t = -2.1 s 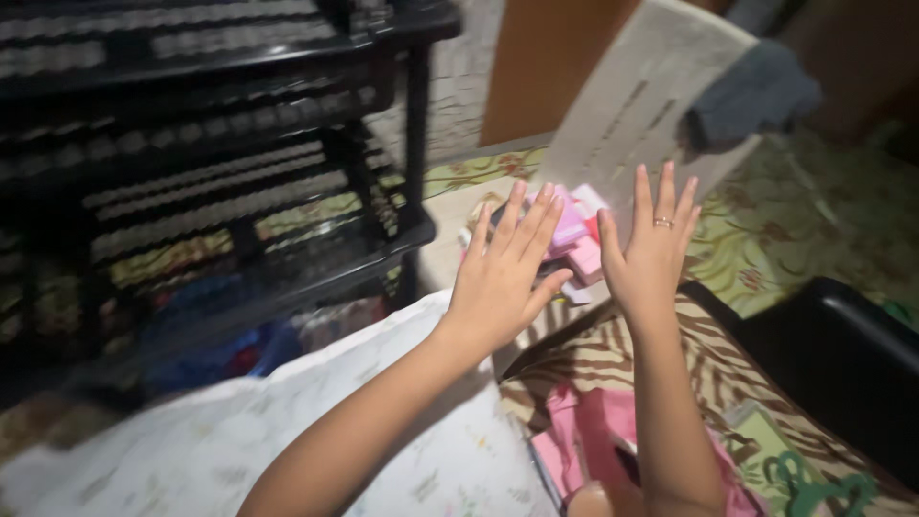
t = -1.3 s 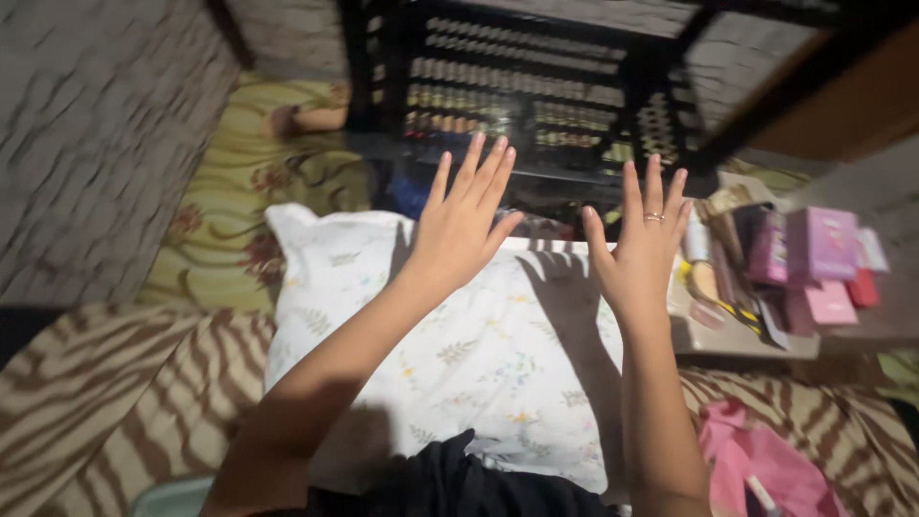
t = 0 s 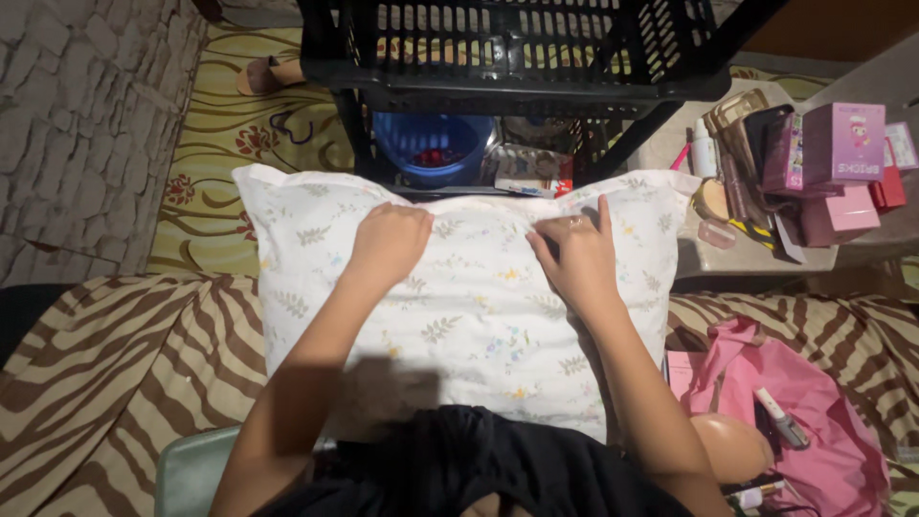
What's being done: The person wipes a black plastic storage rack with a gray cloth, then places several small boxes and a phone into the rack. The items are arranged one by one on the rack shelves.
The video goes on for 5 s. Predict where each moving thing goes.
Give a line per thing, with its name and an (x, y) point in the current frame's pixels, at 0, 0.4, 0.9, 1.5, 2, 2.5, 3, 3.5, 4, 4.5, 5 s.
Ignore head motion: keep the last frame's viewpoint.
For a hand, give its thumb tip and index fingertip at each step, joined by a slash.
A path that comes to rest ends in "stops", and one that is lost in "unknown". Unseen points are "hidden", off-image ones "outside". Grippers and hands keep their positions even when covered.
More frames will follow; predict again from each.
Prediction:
lilac Bricks box with pink character: (847, 144) (847, 144) (847, 144) (847, 144) (847, 144) (847, 144) (858, 160) (796, 200) (576, 231) (426, 160) outside
left hand: (431, 218)/(420, 225) (438, 203)/(437, 186) (463, 211)/(462, 185) (492, 241)/(491, 194) (491, 209)/(483, 193) (635, 228)/(650, 162) (762, 234)/(786, 171) (712, 238)/(739, 147) (575, 279)/(551, 179) (462, 211)/(371, 143) (444, 92)/outside
right hand: (530, 234)/(535, 229) (512, 293)/(515, 273) (554, 240)/(552, 238) (705, 231)/(773, 196) (736, 222)/(758, 220) (806, 187)/(917, 178) (798, 186)/(911, 176) (774, 245)/(848, 191) (609, 261)/(591, 178) (452, 191)/(461, 137) (445, 21)/outside

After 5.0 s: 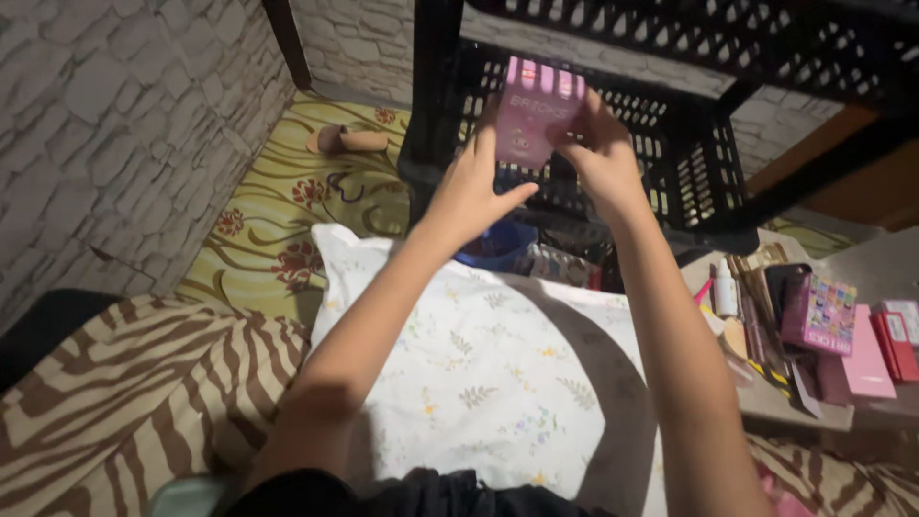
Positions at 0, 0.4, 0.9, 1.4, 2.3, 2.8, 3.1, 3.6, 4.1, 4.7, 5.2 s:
lilac Bricks box with pink character: (536, 113) (496, 76) (484, 67) (484, 65) (477, 97) stops
hot pink Bricks box with bunny: (820, 314) (820, 314) (820, 314) (820, 314) (820, 314) (820, 314) (820, 314) (820, 314) (820, 314) (834, 298) (817, 320)
left hand: (532, 191)/(488, 103) (504, 136)/(466, 74) (502, 141)/(474, 85) (501, 143)/(483, 94) (501, 148)/(482, 105) (498, 161)/(480, 112) (494, 146)/(481, 107) (636, 189)/(640, 151) (772, 328)/(810, 305) (745, 334)/(785, 304) (727, 343)/(774, 281)
right hand: (546, 139)/(554, 92) (506, 87)/(507, 62) (498, 72)/(503, 57) (492, 76)/(509, 54) (492, 99)/(504, 90) (488, 103)/(487, 86) (508, 86)/(506, 75) (638, 213)/(663, 164) (789, 356)/(857, 325) (796, 321)/(879, 316) (801, 351)/(869, 329)

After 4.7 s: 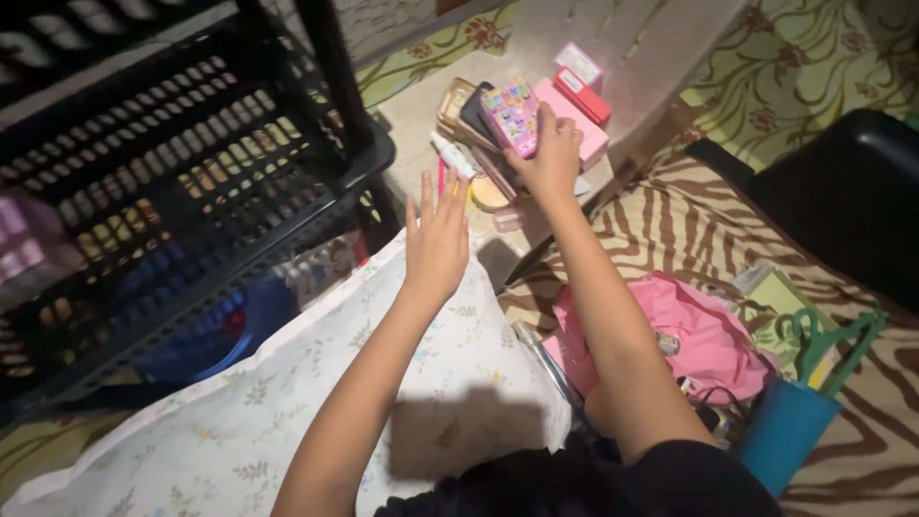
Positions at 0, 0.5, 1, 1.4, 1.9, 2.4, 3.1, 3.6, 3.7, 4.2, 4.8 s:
hot pink Bricks box with bunny: (513, 116) (473, 189) (244, 310) (119, 318) (114, 265) (110, 205) (86, 203) (78, 201) (82, 197) (82, 205) (82, 205)
left hand: (464, 223)/(464, 177) (437, 267)/(405, 201) (257, 362)/(188, 328) (81, 362)/(64, 327) (58, 296)/(54, 279) (108, 255)/(50, 238) (112, 325)/(16, 295) (105, 363)/(21, 336) (103, 355)/(23, 329) (150, 402)/(67, 366) (398, 326)/(361, 264)
right hand: (507, 157)/(544, 107) (482, 228)/(501, 172) (252, 353)/(221, 283) (126, 318)/(97, 264) (129, 236)/(124, 234) (125, 168)/(124, 179) (121, 238)/(80, 173) (122, 234)/(64, 197) (115, 237)/(63, 206) (7, 276)/outside (414, 257)/(400, 213)

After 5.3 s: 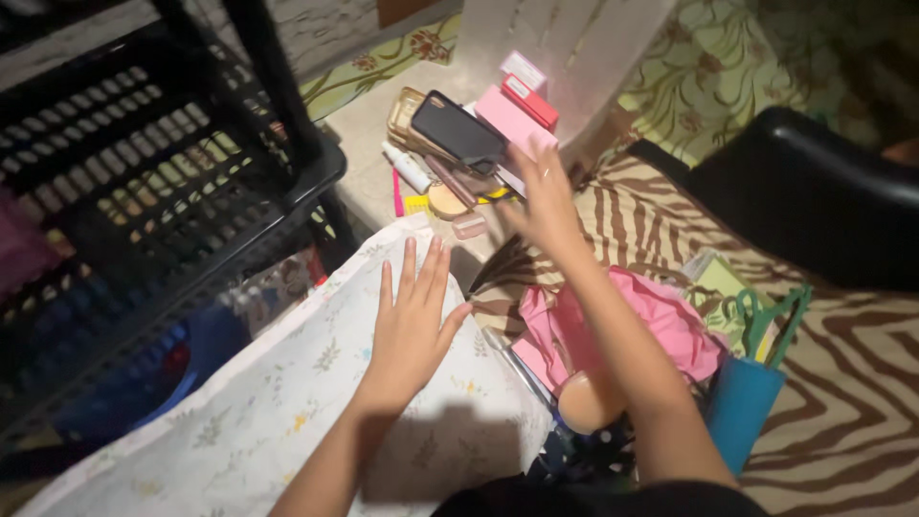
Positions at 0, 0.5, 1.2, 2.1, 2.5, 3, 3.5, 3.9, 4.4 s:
large pale pink box: (514, 124) (518, 130) (446, 224) (291, 452) (308, 458) (250, 451) (288, 346) (165, 188) (165, 153)
flat red box: (528, 102) (537, 107) (459, 171) (236, 494) (215, 476) (183, 510) outside outside outside
left hand: (469, 308)/(443, 249) (479, 314)/(457, 257) (417, 320)/(377, 256) outside outside/(228, 497) outside outside outside outside
right hand: (501, 203)/(516, 144) (529, 174)/(553, 101) (501, 250)/(490, 185) (325, 502)/outside (337, 463)/(331, 372) (294, 470)/(271, 405) (327, 300)/(301, 294) (210, 154)/(202, 154) (168, 142)/(172, 130)

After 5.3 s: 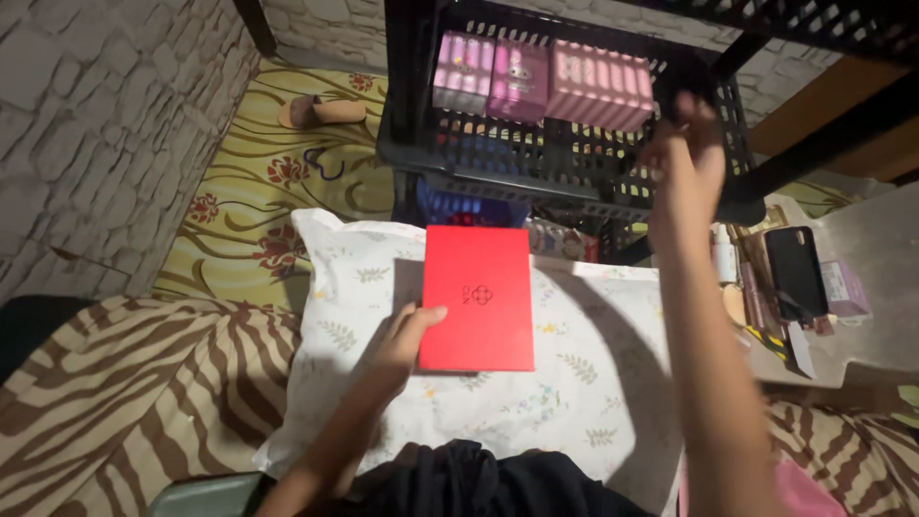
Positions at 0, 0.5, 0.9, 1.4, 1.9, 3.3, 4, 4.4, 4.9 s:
flat red box: (477, 297) (522, 315) (524, 308) (683, 139) (685, 84) (583, 61) (617, 53) stops
left hand: (435, 312)/(446, 306) (470, 296)/(507, 291) (484, 297)/(502, 285) (526, 256)/(528, 215) (474, 277)/(489, 256) (443, 285)/(462, 265) (620, 335)/(628, 304) (734, 378)/(750, 332) (743, 374)/(760, 324)
right hand: (657, 132)/(681, 109) (555, 325)/(545, 293) (557, 317)/(556, 283) (727, 164)/(743, 129) (714, 87)/(727, 68) (570, 105)/(595, 39) (678, 332)/(702, 301) (771, 370)/(806, 350) (807, 334)/(866, 308)

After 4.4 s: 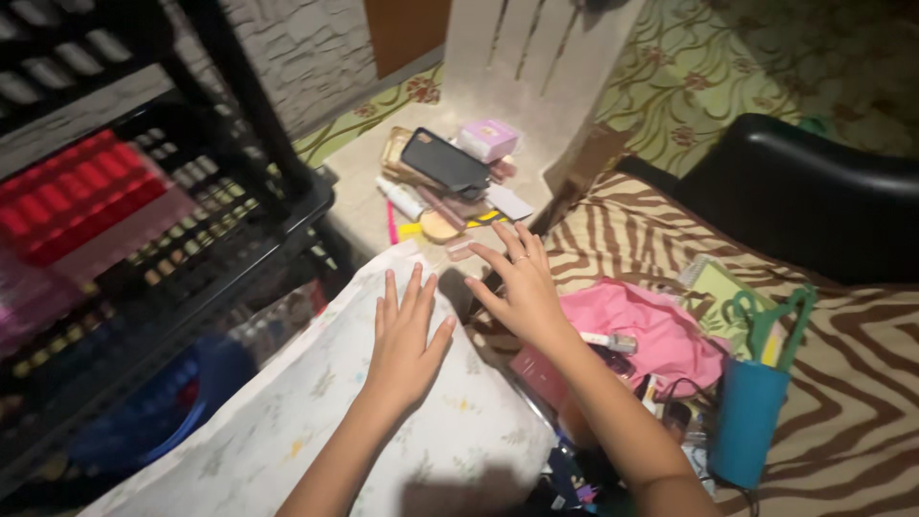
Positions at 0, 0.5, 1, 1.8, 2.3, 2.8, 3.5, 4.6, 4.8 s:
small lilac Bricks box with duck: (488, 139) (488, 139) (484, 139) (495, 133) (432, 292) (362, 366) (253, 475) (263, 478) (255, 484)
black phone case: (445, 161) (445, 161) (445, 161) (445, 161) (445, 161) (445, 161) (432, 153) (397, 77) (388, 168)
left hand: (449, 324)/(430, 278) (465, 301)/(439, 256) (461, 298)/(436, 254) (459, 296)/(430, 251) (425, 318)/(386, 277) (355, 385)/(339, 346) (250, 508)/(233, 453) (257, 501)/(240, 451) (253, 505)/(226, 463)
right hand: (470, 284)/(471, 249) (488, 212)/(490, 166) (488, 152)/(499, 127) (505, 139)/(523, 125) (461, 307)/(463, 266) (399, 367)/(386, 320) (431, 188)/(447, 128) (410, 125)/(406, 51) (409, 211)/(380, 133)

